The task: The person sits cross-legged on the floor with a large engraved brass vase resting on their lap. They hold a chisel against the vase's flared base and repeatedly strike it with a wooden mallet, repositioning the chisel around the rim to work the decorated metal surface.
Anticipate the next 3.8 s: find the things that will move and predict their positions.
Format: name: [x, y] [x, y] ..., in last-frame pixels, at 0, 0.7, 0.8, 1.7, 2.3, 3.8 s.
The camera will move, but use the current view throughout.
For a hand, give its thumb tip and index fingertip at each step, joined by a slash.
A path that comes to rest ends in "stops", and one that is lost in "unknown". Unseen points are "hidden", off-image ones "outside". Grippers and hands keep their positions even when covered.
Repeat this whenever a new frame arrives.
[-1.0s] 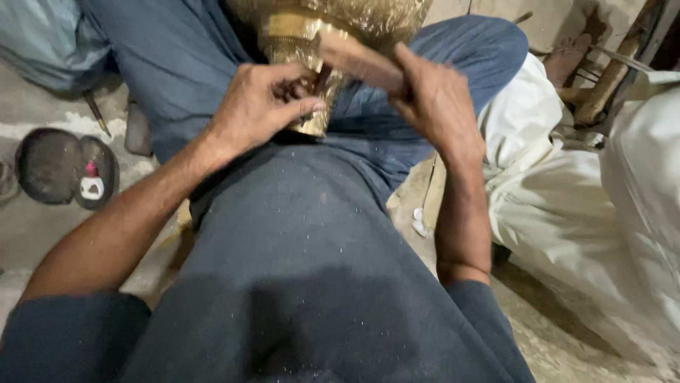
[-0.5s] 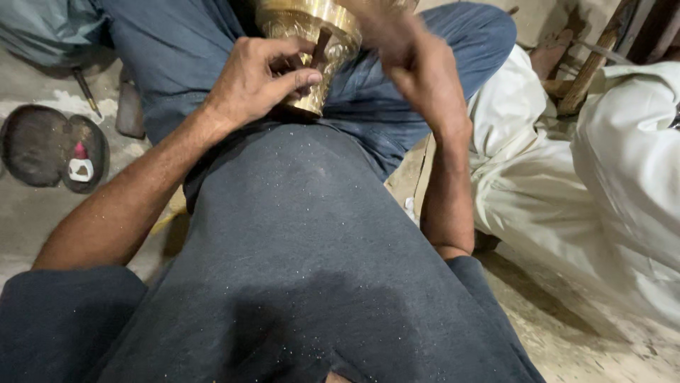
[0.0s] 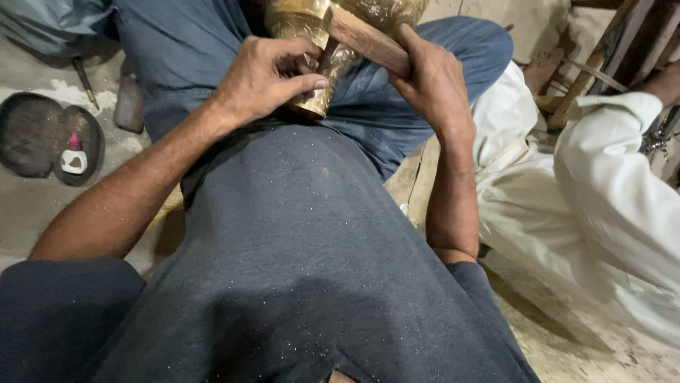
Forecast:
wooden mallet: [370, 41] [368, 37] [380, 17] [365, 27] [387, 6] [352, 22]
small dark metal chisel: [325, 60] [320, 56] [320, 53] [313, 49] [306, 48] [299, 46]
left hand: [323, 80]/[319, 54] [317, 78]/[315, 56] [316, 78]/[314, 59] [309, 76]/[307, 50] [304, 76]/[304, 52] [298, 74]/[298, 50]
right hand: [389, 70]/[403, 27] [394, 61]/[404, 14] [393, 59]/[404, 16] [391, 53]/[401, 21] [390, 52]/[397, 0] [389, 41]/[388, 4]

